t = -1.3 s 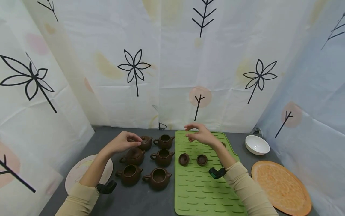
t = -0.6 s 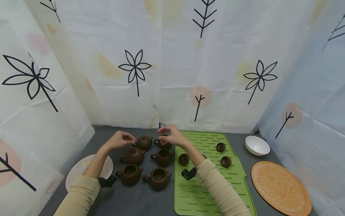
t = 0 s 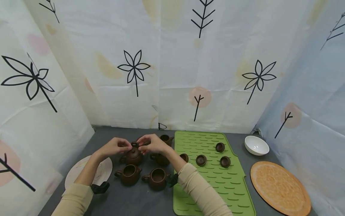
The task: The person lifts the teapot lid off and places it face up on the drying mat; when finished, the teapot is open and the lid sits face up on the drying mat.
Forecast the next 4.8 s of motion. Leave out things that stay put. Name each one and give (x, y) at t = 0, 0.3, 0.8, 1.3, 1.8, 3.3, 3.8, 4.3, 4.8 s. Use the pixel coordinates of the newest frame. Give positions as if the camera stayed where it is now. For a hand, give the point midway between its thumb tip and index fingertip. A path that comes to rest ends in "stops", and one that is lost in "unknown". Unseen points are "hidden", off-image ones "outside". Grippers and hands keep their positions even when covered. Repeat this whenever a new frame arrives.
round brown clay teapot lid: (133, 152) (133, 152) (132, 154) (132, 152) (143, 145) (201, 137) (206, 141) (206, 145) (206, 146)
left hand: (130, 149) (126, 152) (124, 157) (124, 158) stops
right hand: (137, 147) (132, 150) (130, 152) (131, 150) (143, 143) (200, 134) (205, 141) (206, 144) (206, 146)

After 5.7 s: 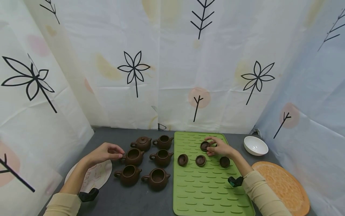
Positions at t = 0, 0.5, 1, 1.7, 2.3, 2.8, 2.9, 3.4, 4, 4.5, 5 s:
left hand: (121, 156) (121, 156) (121, 156) (121, 156) (120, 156) (122, 152) (123, 152) (129, 147) (132, 141) (132, 144) (132, 144)
right hand: (206, 145) (206, 146) (206, 146) (206, 146) (206, 145) (208, 140) (207, 139) (196, 134) (168, 131) (147, 135) (141, 139)

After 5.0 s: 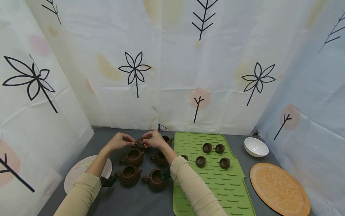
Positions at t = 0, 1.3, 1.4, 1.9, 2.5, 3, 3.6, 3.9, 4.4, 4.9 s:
round brown clay teapot lid: (142, 141) (155, 131) (159, 130) (177, 131) (186, 136) (183, 141) (182, 146) stops
right hand: (141, 140) (155, 130) (158, 129) (176, 129) (184, 137) (182, 140) (181, 146) (181, 146) (182, 145) (185, 143)

